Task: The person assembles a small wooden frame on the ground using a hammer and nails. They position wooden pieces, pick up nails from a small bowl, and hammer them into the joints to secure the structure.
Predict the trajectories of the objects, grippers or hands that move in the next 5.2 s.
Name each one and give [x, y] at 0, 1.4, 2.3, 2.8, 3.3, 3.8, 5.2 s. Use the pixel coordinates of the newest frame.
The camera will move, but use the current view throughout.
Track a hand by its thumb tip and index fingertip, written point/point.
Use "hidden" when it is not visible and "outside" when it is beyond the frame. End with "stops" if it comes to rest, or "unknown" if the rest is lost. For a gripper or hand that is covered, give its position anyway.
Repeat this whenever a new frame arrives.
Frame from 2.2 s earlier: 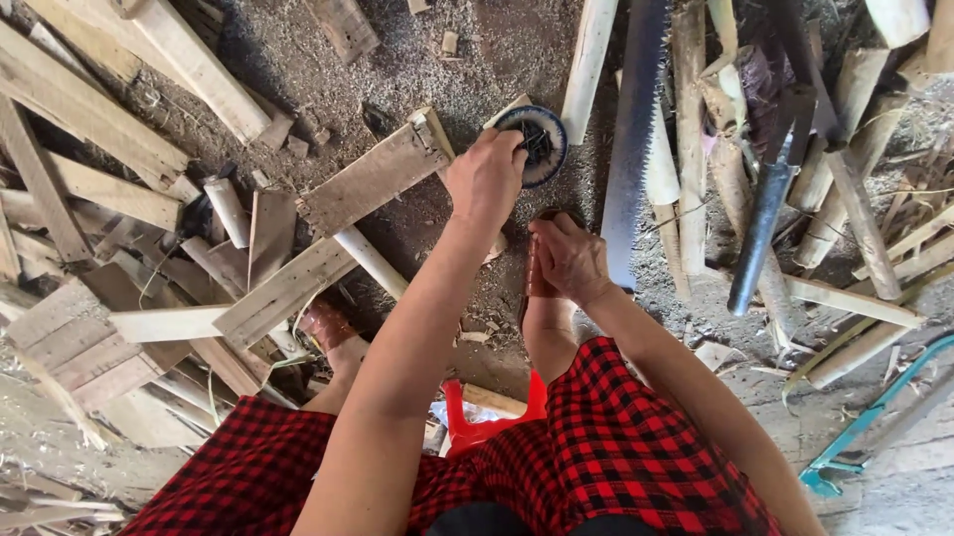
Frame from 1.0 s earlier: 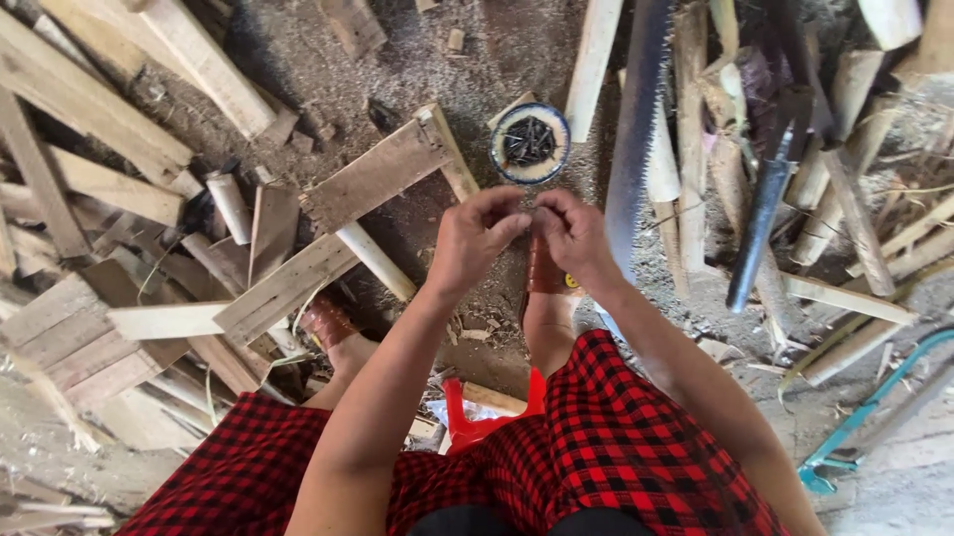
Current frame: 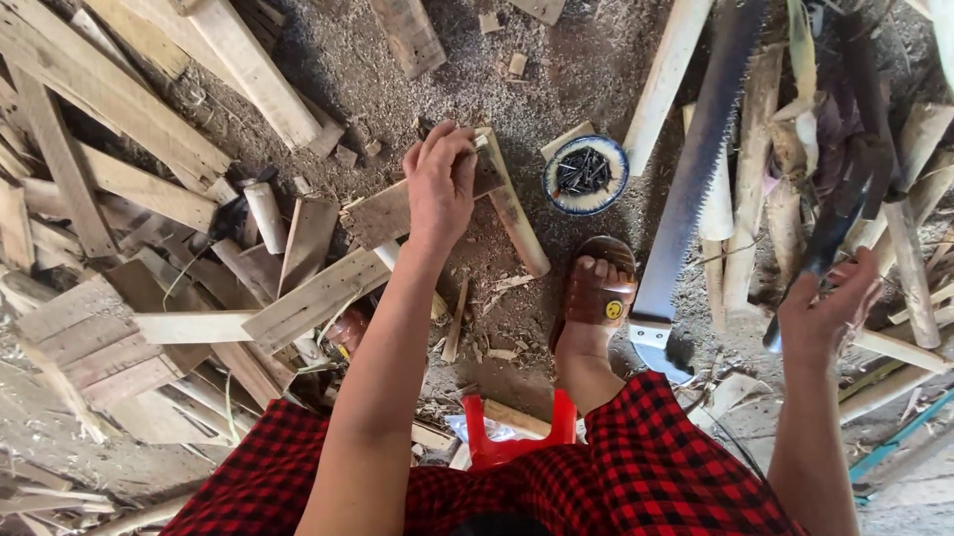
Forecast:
claw hammer with dark handle: [827, 238] [592, 220] [526, 214] [536, 214] [525, 218] [561, 205] [562, 264]
left hand: [472, 153]/[474, 147] [479, 165]/[479, 162] [484, 165]/[474, 167] [489, 162]/[481, 158] [487, 163]/[482, 161] [503, 202]/[468, 136] [501, 194]/[470, 140]
right hand: [809, 278]/[863, 245] [573, 256]/[590, 234] [515, 237]/[524, 190] [525, 243]/[537, 199] [525, 242]/[521, 207] [542, 240]/[558, 199] [532, 255]/[525, 229]

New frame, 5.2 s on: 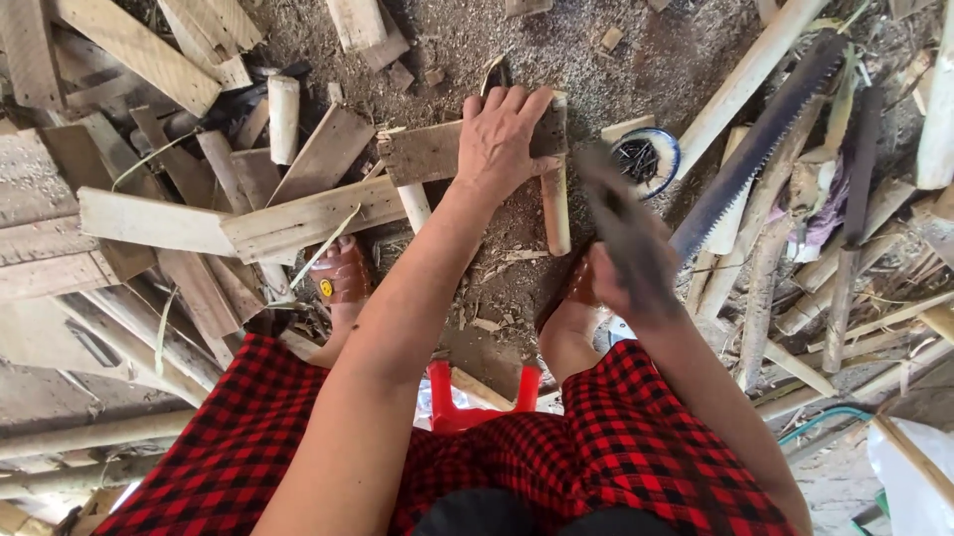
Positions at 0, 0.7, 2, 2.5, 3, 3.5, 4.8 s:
wooden frame (plank with two round legs): [471, 150] [471, 146] [474, 147] [472, 148] [473, 148] [474, 146] [464, 234]
claw hammer with dark handle: [626, 238] [601, 168] [654, 238] [689, 276] [686, 271] [658, 243] [810, 414]
left hand: [557, 161]/[550, 96] [555, 167]/[546, 97] [553, 174]/[540, 102] [553, 173]/[538, 104] [555, 171]/[539, 96] [558, 169]/[540, 97] [532, 290]/[573, 254]
right hand: [604, 223]/[603, 196] [590, 203]/[613, 151] [615, 257]/[624, 224] [608, 235]/[621, 199] [628, 253]/[643, 212] [637, 267]/[639, 232] [641, 317]/[682, 230]

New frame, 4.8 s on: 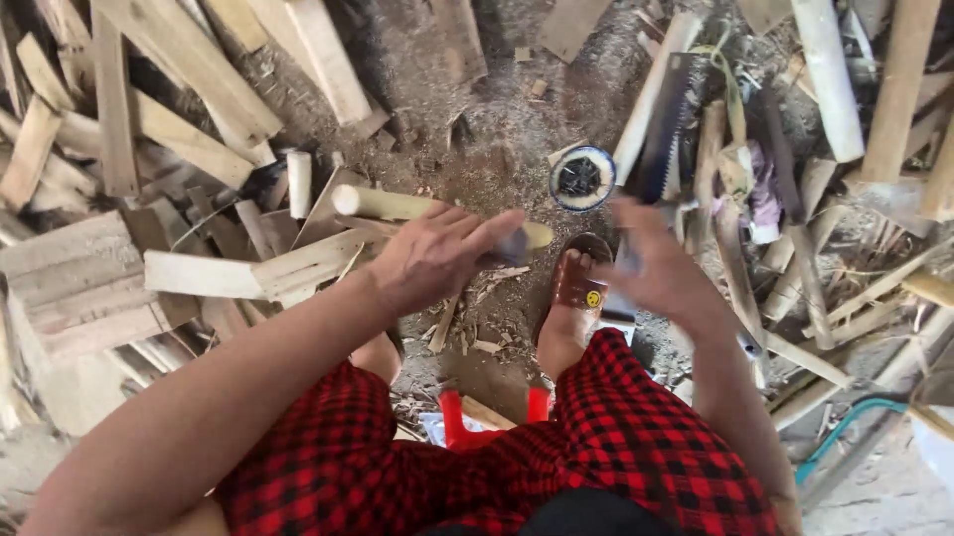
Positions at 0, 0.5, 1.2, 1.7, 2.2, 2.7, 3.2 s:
wooden frame (plank with two round legs): [440, 231] [473, 231] [471, 177] [461, 180] [468, 188] [455, 175] [451, 153]
left hand: [494, 259]/[515, 220] [378, 276]/[396, 195] [392, 201]/[384, 158] [388, 194]/[378, 164] [382, 192]/[375, 160] [378, 202]/[378, 186] [379, 249]/[370, 207]
right hand: [592, 277]/[609, 202] [521, 224]/[525, 174] [511, 156]/[512, 118] [502, 173]/[503, 137] [501, 166]/[497, 162] [514, 194]/[513, 170] [623, 201]/[627, 169]

